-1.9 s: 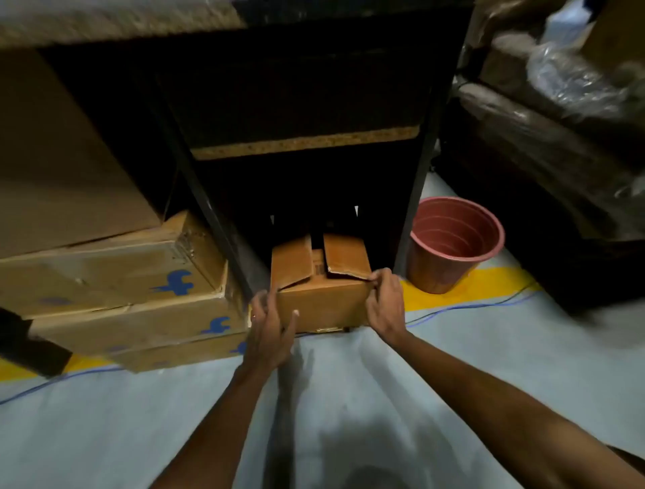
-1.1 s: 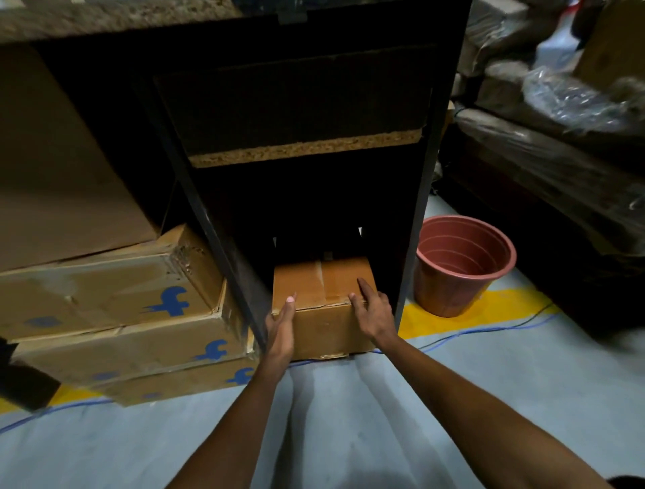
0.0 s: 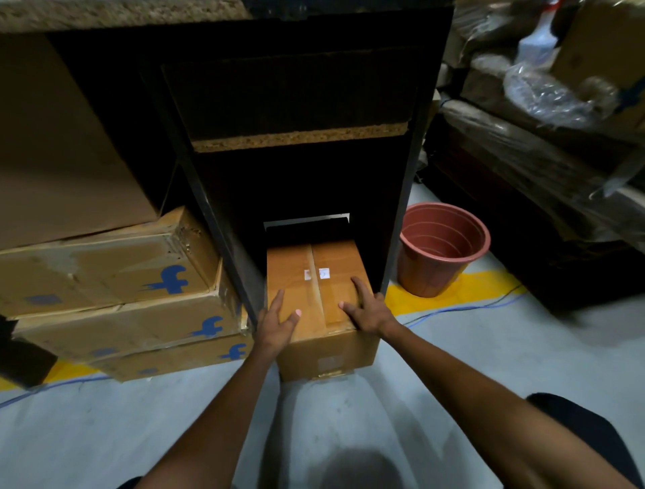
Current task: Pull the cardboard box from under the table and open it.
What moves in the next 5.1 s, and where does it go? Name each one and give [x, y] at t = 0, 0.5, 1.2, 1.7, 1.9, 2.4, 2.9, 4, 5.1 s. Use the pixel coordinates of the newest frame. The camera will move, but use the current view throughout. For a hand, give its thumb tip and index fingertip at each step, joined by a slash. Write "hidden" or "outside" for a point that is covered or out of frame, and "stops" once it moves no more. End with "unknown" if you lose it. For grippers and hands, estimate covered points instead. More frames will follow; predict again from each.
brown cardboard box: [319, 305] [322, 329] [330, 340] [335, 378] [335, 382] [337, 393] [340, 413] [316, 414] [341, 415]
left hand: [298, 312]/[279, 290] [309, 379]/[286, 347] [314, 351]/[297, 321] [318, 396]/[296, 359] [335, 399]/[297, 358] [348, 401]/[293, 356] [344, 415]/[293, 362] [238, 405]/[215, 366] [280, 392]/[256, 382]
right hand: [341, 303]/[357, 278] [356, 374]/[370, 333] [342, 347]/[358, 310] [351, 397]/[367, 346] [343, 401]/[366, 346] [343, 394]/[367, 347] [332, 393]/[367, 346] [347, 376]/[347, 316] [412, 380]/[417, 326]

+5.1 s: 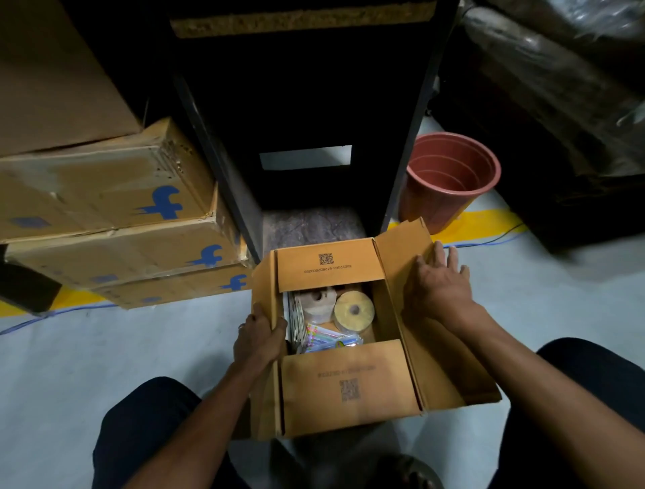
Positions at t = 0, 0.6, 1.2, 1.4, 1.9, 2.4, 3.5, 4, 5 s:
brown cardboard box: [341, 336] [339, 336] [340, 335] [338, 335] [335, 311] [329, 283] [336, 312] stops
left hand: [282, 316]/[258, 308] [283, 318]/[267, 279] [279, 330]/[284, 287] [276, 328]/[276, 282] [266, 304]/[262, 249] [267, 277]/[263, 224] [281, 249]/[265, 223] [299, 233]/[280, 204] [301, 258]/[303, 229]
right hand: [412, 304]/[420, 255] [389, 324]/[383, 276] [384, 329]/[380, 278] [385, 327]/[379, 274] [384, 300]/[378, 243] [374, 273]/[369, 223] [366, 291]/[371, 263] [361, 288]/[367, 264] [360, 289]/[369, 292]

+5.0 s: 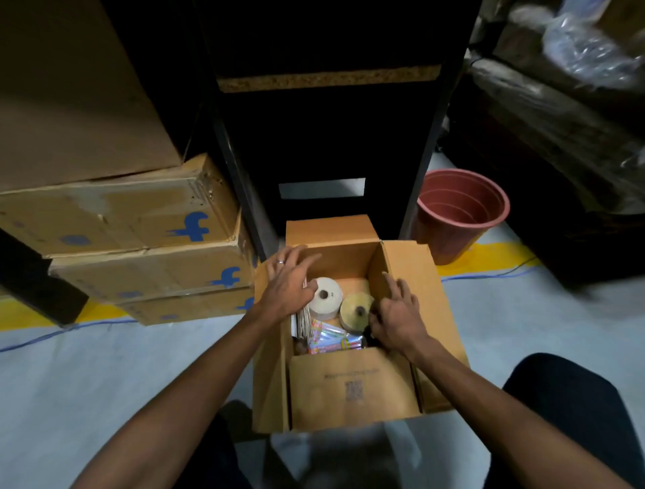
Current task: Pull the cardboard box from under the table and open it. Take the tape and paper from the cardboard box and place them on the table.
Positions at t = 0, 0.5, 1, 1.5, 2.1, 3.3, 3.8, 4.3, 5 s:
white label roll: [324, 297] [324, 297] [324, 297] [324, 297] [324, 297] [324, 287] [327, 293] [328, 293] [317, 280]
yellow label roll: [358, 312] [358, 312] [358, 312] [358, 312] [358, 312] [354, 306] [353, 307] [353, 306] [356, 280]
left hand: [315, 282]/[318, 254] [328, 340]/[338, 332] [337, 437]/[352, 406] [344, 453]/[345, 420] [341, 438]/[344, 419] [335, 320]/[336, 284] [329, 319]/[316, 272] [334, 315]/[313, 282] [341, 301]/[304, 272]
right hand: [371, 314]/[379, 318] [377, 330]/[371, 340] [387, 414]/[376, 406] [391, 436]/[380, 416] [388, 430]/[382, 390] [354, 331]/[359, 289] [355, 328]/[353, 286] [355, 327]/[358, 290] [351, 316]/[357, 265]

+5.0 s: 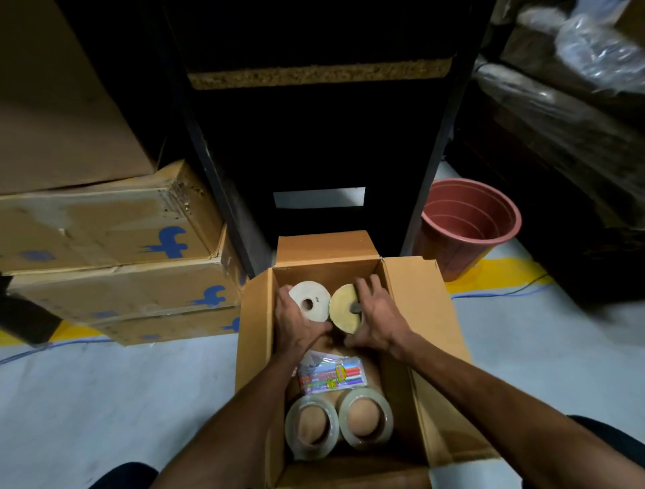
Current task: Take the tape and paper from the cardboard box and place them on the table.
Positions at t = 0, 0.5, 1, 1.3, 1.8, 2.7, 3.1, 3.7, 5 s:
white label roll: [307, 305] [310, 285] [293, 234] outside hidden outside outside outside outside
yellow label roll: [351, 308] [371, 282] [395, 187] outside hidden hidden outside outside outside
left hand: [335, 326]/[295, 292] [333, 303]/[296, 273] [337, 269]/[278, 232] outside/[187, 37] unknown
right hand: [346, 344]/[354, 285] [364, 313]/[381, 261] [375, 246]/[405, 172] outside unknown

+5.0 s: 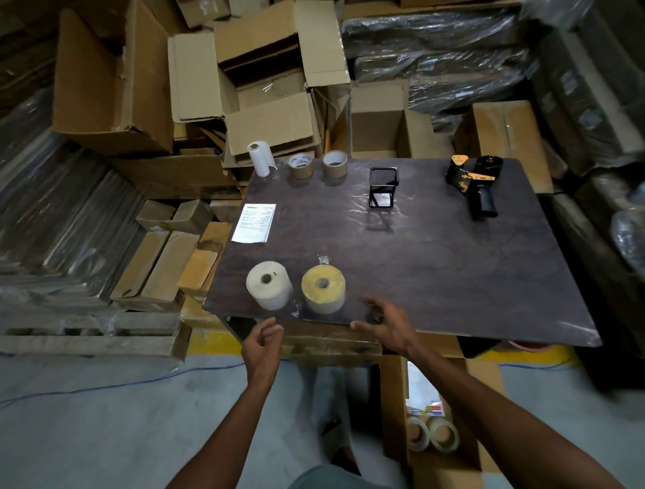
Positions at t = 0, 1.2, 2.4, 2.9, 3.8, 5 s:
left hand: [281, 333]/[275, 323] outside [442, 460]/[439, 449] [434, 435]/[433, 425] [428, 439]/[418, 419] [418, 425]/[414, 415]
right hand: [354, 328]/[364, 299] outside/[536, 483] [467, 453]/[466, 443] [451, 433]/[448, 420] [446, 431]/[446, 420] [443, 429]/[442, 407]

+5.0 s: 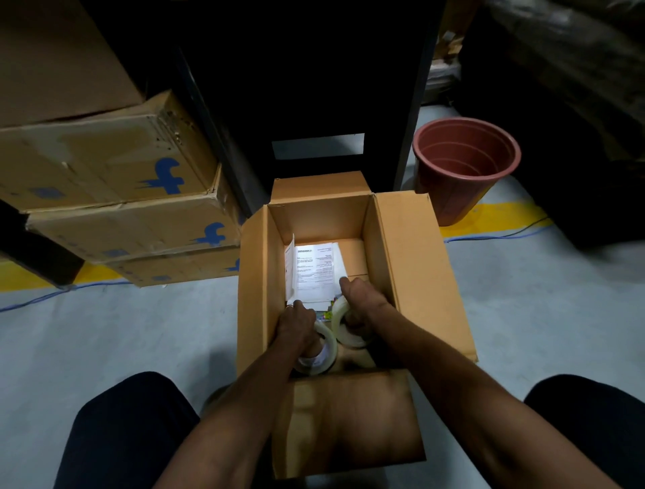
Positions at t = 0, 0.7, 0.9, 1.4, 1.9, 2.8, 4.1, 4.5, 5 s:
clear tape roll with printed core: [314, 349] [317, 282] [304, 259] [277, 228] [201, 111] hidden outside outside outside
clear tape roll with plain core: [353, 322] [345, 231] [356, 212] [352, 198] [380, 60] hidden outside outside outside
left hand: [310, 328]/[306, 316] [308, 265]/[309, 254] [284, 240]/[290, 238] [239, 212]/[256, 214] [105, 56]/[147, 69] unknown
right hand: [348, 322]/[346, 289] [353, 215]/[350, 211] [373, 194]/[365, 202] [373, 175]/[367, 180] [424, 16]/[403, 43] unknown

